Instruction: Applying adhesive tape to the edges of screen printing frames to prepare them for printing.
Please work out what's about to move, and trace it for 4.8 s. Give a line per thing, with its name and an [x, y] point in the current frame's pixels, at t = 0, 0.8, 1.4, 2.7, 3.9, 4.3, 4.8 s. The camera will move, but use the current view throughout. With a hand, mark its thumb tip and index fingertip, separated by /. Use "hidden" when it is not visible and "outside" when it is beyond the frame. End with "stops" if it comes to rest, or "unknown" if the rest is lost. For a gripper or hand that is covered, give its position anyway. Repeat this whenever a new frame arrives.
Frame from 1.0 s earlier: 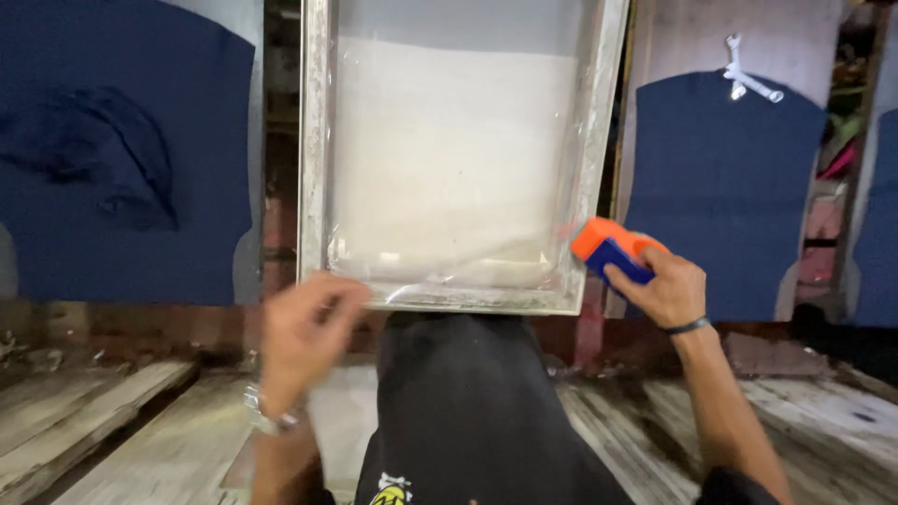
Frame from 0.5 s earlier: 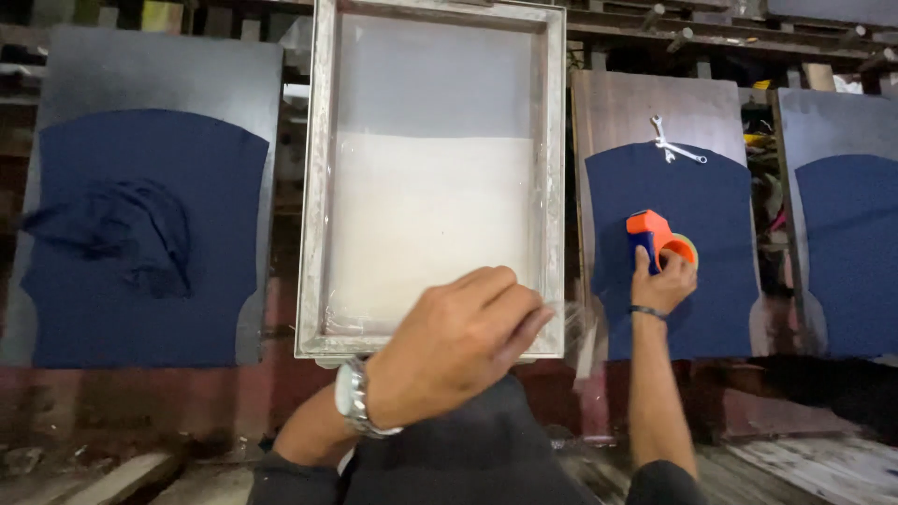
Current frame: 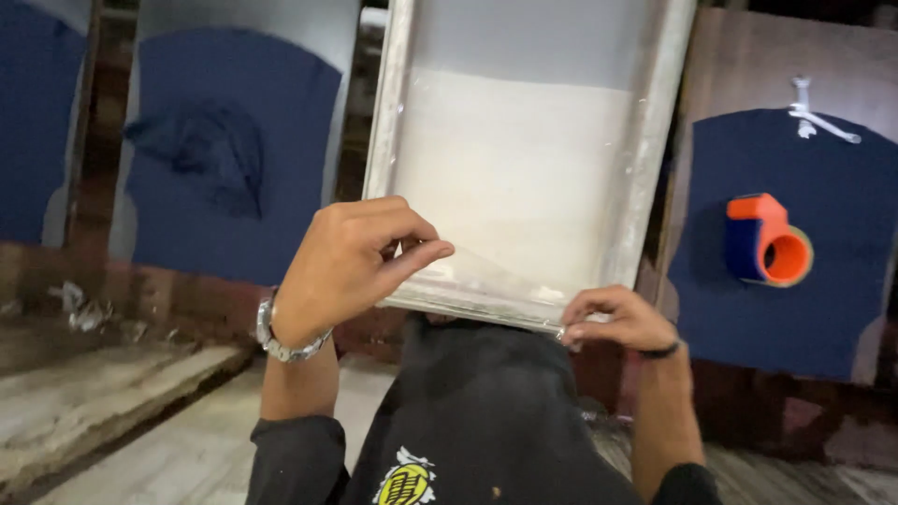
strip of clear tape: [505, 288] [487, 280] [489, 288] [490, 295] [477, 281] [474, 283] [483, 276]
left hand: [450, 249]/[428, 254] [380, 257]/[376, 251] [383, 263]/[381, 263] [383, 266]/[377, 270] [391, 270]/[381, 242] [369, 255]/[387, 229] [418, 313]/[432, 269]
right hand: [570, 338]/[565, 330] [605, 300]/[602, 295] [603, 298]/[603, 295] [585, 307]/[597, 296] [563, 296]/[584, 280] [577, 303]/[581, 293] [433, 321]/[447, 279]

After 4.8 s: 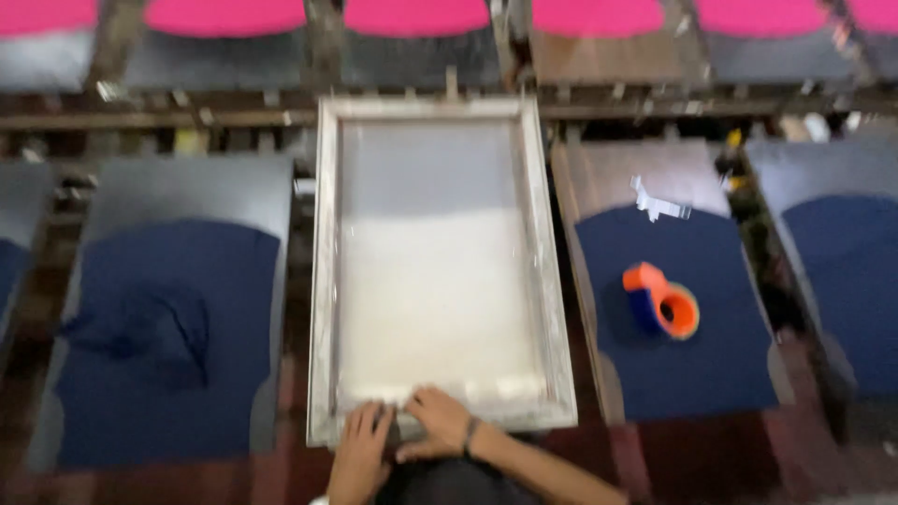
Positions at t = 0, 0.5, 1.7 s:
strip of clear tape: [442, 401] [443, 413] [460, 411]
left hand: [385, 458]/[391, 407] [392, 452]/[395, 417] [378, 455]/[356, 409]
right hand: [399, 462]/[407, 413] [520, 435]/[524, 408] [553, 382]/[576, 353]

